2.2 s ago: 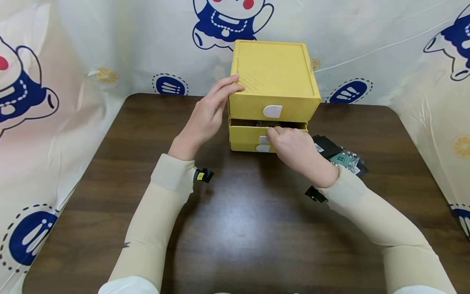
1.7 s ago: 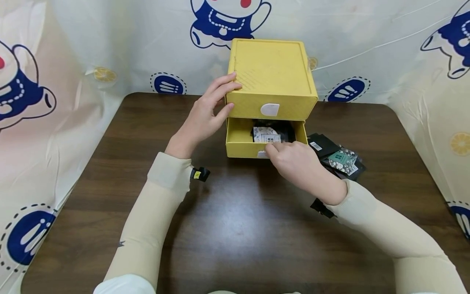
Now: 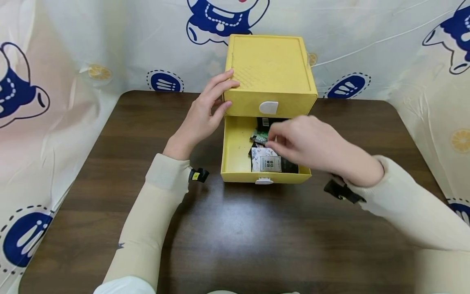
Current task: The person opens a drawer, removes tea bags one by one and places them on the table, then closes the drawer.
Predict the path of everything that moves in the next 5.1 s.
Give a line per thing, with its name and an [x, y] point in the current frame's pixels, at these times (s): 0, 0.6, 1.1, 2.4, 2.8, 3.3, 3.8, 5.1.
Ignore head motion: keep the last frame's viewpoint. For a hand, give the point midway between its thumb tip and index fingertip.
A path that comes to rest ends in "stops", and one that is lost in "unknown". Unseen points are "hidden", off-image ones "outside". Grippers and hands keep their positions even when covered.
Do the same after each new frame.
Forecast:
white and black tea bag: [270, 162] [270, 162] [270, 162] [329, 131] [330, 141] [328, 148] [324, 146] [324, 146]
black tea bag with barcode: [267, 123] [267, 123] [267, 123] [267, 123] [267, 123] [267, 123] [267, 123] [260, 132]
right hand: [262, 147] [252, 148] [256, 151] [324, 113] [326, 126] [323, 134] [317, 122] [252, 137]

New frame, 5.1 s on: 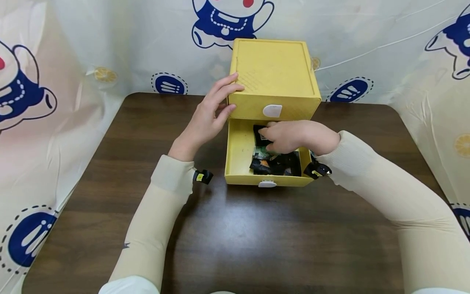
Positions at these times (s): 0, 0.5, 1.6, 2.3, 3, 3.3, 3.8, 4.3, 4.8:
black tea bag with barcode: [264, 135] [265, 137] [269, 155] [298, 142] [335, 138] [326, 146] stops
right hand: [256, 140] [252, 135] [260, 138] [291, 126] [331, 126] [323, 132] [322, 125] [287, 132] [252, 147]

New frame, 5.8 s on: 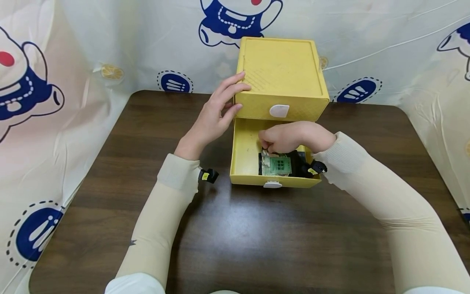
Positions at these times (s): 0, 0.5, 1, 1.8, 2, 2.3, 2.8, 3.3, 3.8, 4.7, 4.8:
green-label tea bag: [281, 165] [281, 165] [289, 155] [342, 132] [342, 135] [333, 138] [320, 134] stops
black tea bag with barcode: [294, 163] [294, 163] [294, 163] [294, 163] [294, 163] [294, 163] [294, 163] [294, 163] [284, 163] [288, 163] [288, 163]
right hand: [263, 149] [262, 149] [271, 135] [339, 107] [339, 112] [330, 120] [325, 125] [305, 130] [263, 145] [270, 147] [271, 148]

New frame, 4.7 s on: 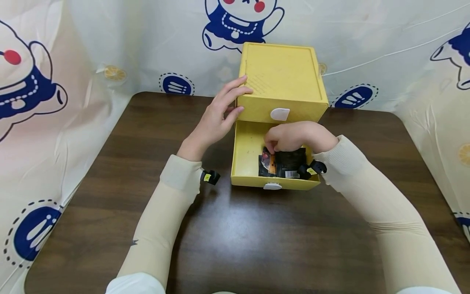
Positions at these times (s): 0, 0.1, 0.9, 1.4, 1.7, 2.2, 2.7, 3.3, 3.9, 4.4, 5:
black tea bag with barcode: [291, 163] [291, 163] [291, 154] [333, 141] [352, 144] [337, 153] [326, 181] stops
right hand: [271, 149] [272, 150] [280, 137] [333, 124] [357, 131] [344, 141] [336, 124] [291, 125] [253, 147] [260, 151] [262, 140]

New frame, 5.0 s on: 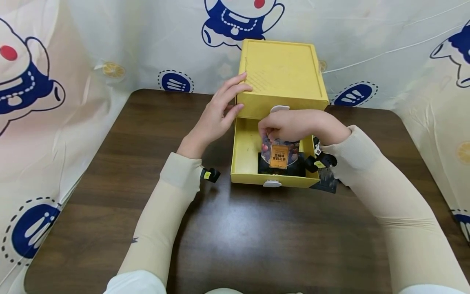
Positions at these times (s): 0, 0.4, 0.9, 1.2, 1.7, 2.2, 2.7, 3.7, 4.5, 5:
orange-label tea bag: [280, 156] [286, 150] [321, 143] [351, 148] [335, 153] [329, 157] stops
right hand: [262, 138] [269, 129] [306, 122] [331, 128] [323, 135] [319, 136] [321, 125] [256, 147] [258, 152] [260, 143]

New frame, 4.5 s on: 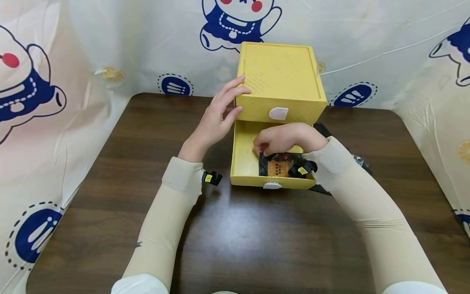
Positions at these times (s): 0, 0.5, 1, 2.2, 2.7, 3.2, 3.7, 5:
orange-label tea bag: [279, 167] [279, 162] [287, 155] [347, 139] [332, 150] [329, 151] [329, 151] hidden
right hand: [257, 155] [259, 145] [268, 135] [338, 116] [326, 131] [323, 121] [270, 139] [271, 151]

